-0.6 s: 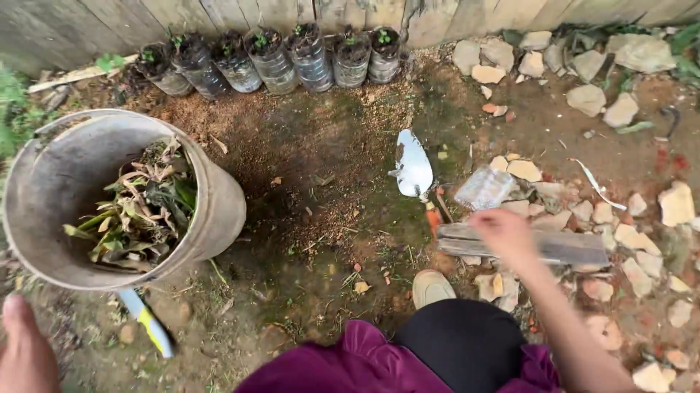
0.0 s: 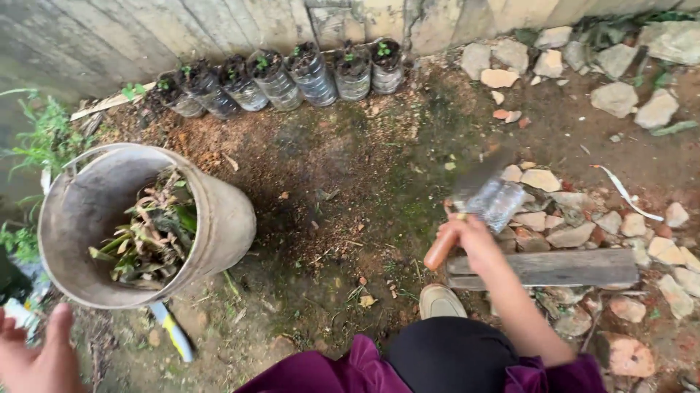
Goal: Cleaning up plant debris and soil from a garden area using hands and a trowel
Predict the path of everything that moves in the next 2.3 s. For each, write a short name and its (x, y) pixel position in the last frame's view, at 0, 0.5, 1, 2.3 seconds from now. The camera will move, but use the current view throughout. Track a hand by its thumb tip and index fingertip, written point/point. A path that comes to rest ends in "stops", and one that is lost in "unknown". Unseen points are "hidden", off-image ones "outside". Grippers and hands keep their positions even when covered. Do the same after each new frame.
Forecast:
metal trowel with orange handle: (465, 204) (467, 221) (382, 170) (334, 261)
empty clear plastic bottle: (495, 204) (495, 204) (495, 204) (429, 177)
left hand: (63, 307)/(5, 320) (137, 279)/(153, 269) (157, 295)/(146, 295) (141, 289)/(130, 282)
right hand: (452, 223)/(446, 221) (468, 220)/(476, 218) (408, 208)/(414, 190) (446, 150)/(434, 144)

